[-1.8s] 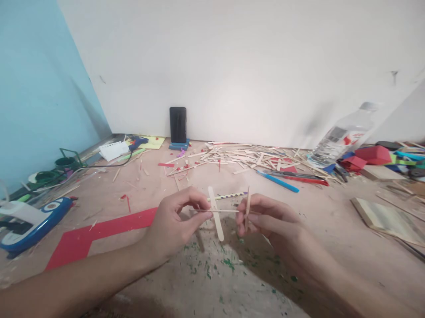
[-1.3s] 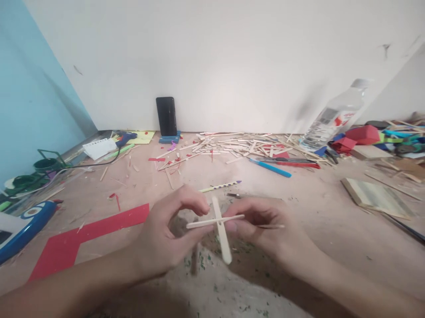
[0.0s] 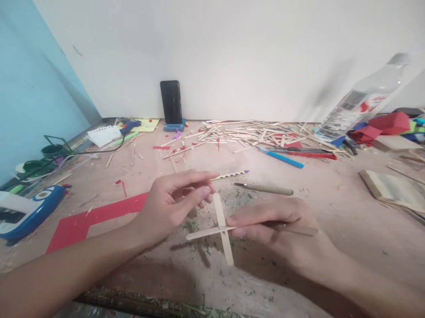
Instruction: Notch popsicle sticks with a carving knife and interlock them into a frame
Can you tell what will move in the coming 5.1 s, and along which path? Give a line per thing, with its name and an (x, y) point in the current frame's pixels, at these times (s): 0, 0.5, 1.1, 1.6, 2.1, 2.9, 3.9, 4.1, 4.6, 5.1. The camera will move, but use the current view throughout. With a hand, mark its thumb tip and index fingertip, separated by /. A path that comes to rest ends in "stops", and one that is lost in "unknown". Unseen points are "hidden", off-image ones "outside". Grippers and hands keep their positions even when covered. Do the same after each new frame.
notched wooden popsicle stick: (223, 229) (221, 233) (216, 216) (211, 214) (210, 216) (209, 222) (210, 222) (213, 220) (218, 226) (221, 230)
notched wooden popsicle stick: (214, 231) (216, 232) (216, 209) (211, 206) (210, 207) (210, 214) (212, 214) (215, 212) (217, 223) (214, 226)
notched wooden popsicle stick: (292, 230) (278, 220) (265, 212) (243, 196) (238, 202) (239, 211) (238, 204) (237, 204) (241, 223) (247, 219)
left hand: (243, 189)/(258, 182) (259, 208)/(246, 227) (254, 188)/(248, 209) (251, 187)/(240, 204) (252, 188)/(240, 205) (255, 192)/(245, 207) (253, 189)/(245, 206) (254, 190)/(245, 208) (261, 199)/(252, 217) (264, 202)/(255, 222)
right hand: (266, 228)/(264, 226) (259, 226)/(256, 227) (259, 224)/(254, 203) (279, 193)/(270, 200) (276, 203)/(258, 195) (276, 213)/(276, 209) (274, 203)/(271, 206) (273, 213)/(268, 208) (261, 227)/(259, 229) (262, 230)/(265, 237)

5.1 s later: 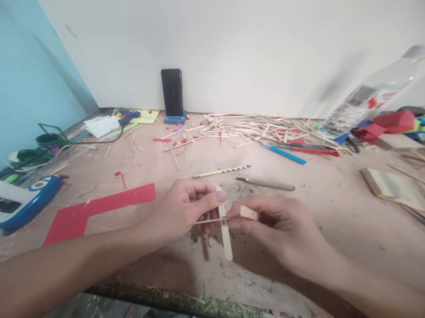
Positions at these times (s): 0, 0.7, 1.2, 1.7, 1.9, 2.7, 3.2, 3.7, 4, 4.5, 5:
notched wooden popsicle stick: (224, 223) (230, 214) (234, 221) (231, 216) (229, 212) (227, 202) (226, 205) (218, 190) (214, 186) stops
notched wooden popsicle stick: (216, 220) (218, 203) (220, 205) (228, 200) (224, 198) (232, 195) (232, 200) (221, 183) (216, 179) stops
notched wooden popsicle stick: (250, 214) (256, 210) (264, 214) (266, 208) (263, 195) (246, 203) (244, 203) (243, 196) (241, 182) (232, 175) (236, 179)
left hand: (268, 197)/(258, 216) (268, 211)/(270, 178) (266, 212)/(275, 189) (269, 210)/(271, 181) (267, 208)/(269, 180) (262, 204)/(271, 200) (263, 206)/(274, 205) (258, 190)/(259, 185) (254, 183)/(251, 179) (256, 185)/(248, 182) (256, 185)/(250, 182)
right hand: (265, 224)/(268, 231) (279, 210)/(260, 200) (279, 211)/(264, 203) (268, 212)/(264, 189) (266, 211)/(268, 189) (259, 215)/(253, 237) (258, 216)/(253, 240) (264, 211)/(262, 213) (285, 190)/(277, 201) (285, 185)/(281, 177) (283, 188)/(286, 183)

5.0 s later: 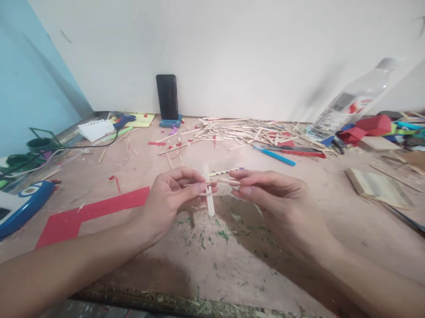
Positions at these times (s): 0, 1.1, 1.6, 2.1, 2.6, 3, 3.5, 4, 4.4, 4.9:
notched wooden popsicle stick: (209, 190) (209, 193) (208, 191) (209, 194) (211, 195) (208, 190) (210, 198) (214, 198) (215, 199) (221, 208)
notched wooden popsicle stick: (211, 183) (212, 185) (210, 185) (210, 187) (213, 188) (212, 185) (215, 189) (214, 189) (214, 192) (227, 199)
notched wooden popsicle stick: (230, 181) (231, 179) (229, 182) (230, 184) (232, 185) (228, 181) (233, 188) (228, 186) (231, 192) (224, 195)
left hand: (249, 187)/(243, 184) (248, 188)/(242, 186) (250, 189)/(242, 188) (251, 191)/(243, 190) (253, 194)/(247, 193) (253, 193)/(245, 191) (256, 197)/(248, 195) (258, 194)/(254, 189) (250, 192)/(249, 192) (256, 195)/(255, 196)
right hand: (274, 189)/(276, 184) (275, 184)/(275, 179) (270, 189)/(269, 185) (269, 193)/(269, 191) (273, 193)/(272, 196) (272, 195)/(267, 192) (270, 199)/(264, 201) (265, 199)/(260, 196) (267, 201)/(266, 196) (264, 205)/(251, 192)

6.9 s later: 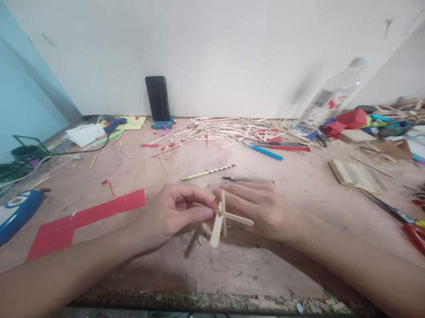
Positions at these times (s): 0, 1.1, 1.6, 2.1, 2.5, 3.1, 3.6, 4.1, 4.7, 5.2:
notched wooden popsicle stick: (218, 224) (214, 198) (210, 203) (207, 208) (204, 202) (206, 201) (207, 197) (210, 192) (210, 195) (211, 203)
notched wooden popsicle stick: (230, 216) (217, 198) (214, 205) (212, 209) (214, 203) (215, 201) (214, 199) (216, 200) (215, 205) (198, 204)
notched wooden popsicle stick: (224, 214) (214, 197) (218, 203) (217, 206) (214, 205) (213, 205) (213, 200) (219, 187) (220, 191) (201, 200)
left hand: (254, 213)/(254, 214) (242, 193)/(244, 195) (246, 202)/(248, 201) (248, 207)/(252, 205) (247, 201)/(250, 199) (246, 202)/(255, 195) (244, 200)/(252, 190) (250, 204)/(252, 211) (254, 202)/(252, 202) (255, 206)/(246, 198)
right hand: (261, 211)/(253, 206) (250, 222)/(249, 193) (252, 210)/(256, 215) (253, 214)/(262, 222) (250, 205)/(256, 221) (250, 205)/(269, 226) (251, 201)/(257, 215) (253, 194)/(266, 215) (252, 199)/(255, 216) (258, 203)/(254, 190)

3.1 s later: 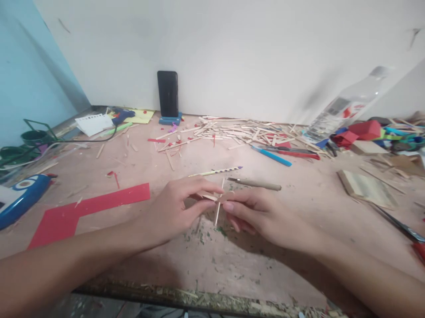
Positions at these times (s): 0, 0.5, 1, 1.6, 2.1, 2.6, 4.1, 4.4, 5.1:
notched wooden popsicle stick: (212, 197) (214, 194) (217, 189) (217, 191) (217, 200) (220, 206) (222, 191) (220, 189) (218, 195)
notched wooden popsicle stick: (222, 198) (221, 196) (223, 197) (221, 202) (205, 199) (213, 203) (229, 199) (224, 198) (224, 203)
notched wooden popsicle stick: (219, 202) (220, 196) (227, 185) (228, 189) (208, 196) (210, 194) (236, 191) (232, 190) (233, 195)
left hand: (252, 202)/(263, 196) (251, 200)/(260, 190) (257, 204)/(258, 211) (262, 203)/(259, 203) (263, 206)/(253, 198) (258, 214)/(252, 203) (251, 202)/(260, 209) (253, 200)/(259, 206) (253, 205)/(259, 212)
right hand: (257, 205)/(275, 228) (258, 201)/(263, 216) (261, 194)/(273, 217) (259, 199)/(261, 217) (266, 204)/(263, 191) (267, 200)/(267, 212) (268, 198)/(266, 215) (265, 198)/(263, 214) (263, 203)/(260, 216)

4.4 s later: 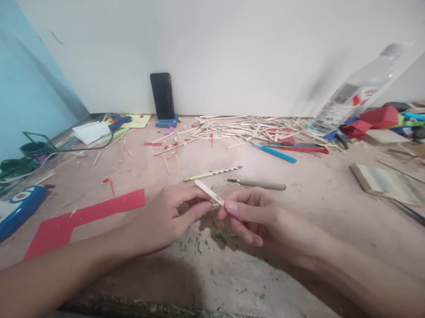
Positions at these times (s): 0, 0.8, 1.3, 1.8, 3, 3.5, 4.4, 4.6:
notched wooden popsicle stick: (211, 194) (210, 201) (210, 204) (209, 203) (216, 209) (215, 208) (212, 204) (212, 204)
notched wooden popsicle stick: (225, 194) (226, 200) (227, 207) (227, 205) (203, 218) (203, 216) (203, 220) (202, 222)
left hand: (249, 205)/(255, 211) (249, 209)/(256, 217) (249, 211)/(261, 219) (251, 210)/(257, 216) (262, 243)/(266, 203) (260, 241)/(266, 201) (253, 231)/(267, 201) (254, 232)/(269, 198)
right hand: (258, 203)/(258, 221) (257, 209)/(256, 222) (257, 210)/(258, 227) (255, 206)/(256, 224) (260, 208)/(248, 215) (256, 206)/(248, 212) (255, 204)/(245, 204) (255, 202)/(246, 206)

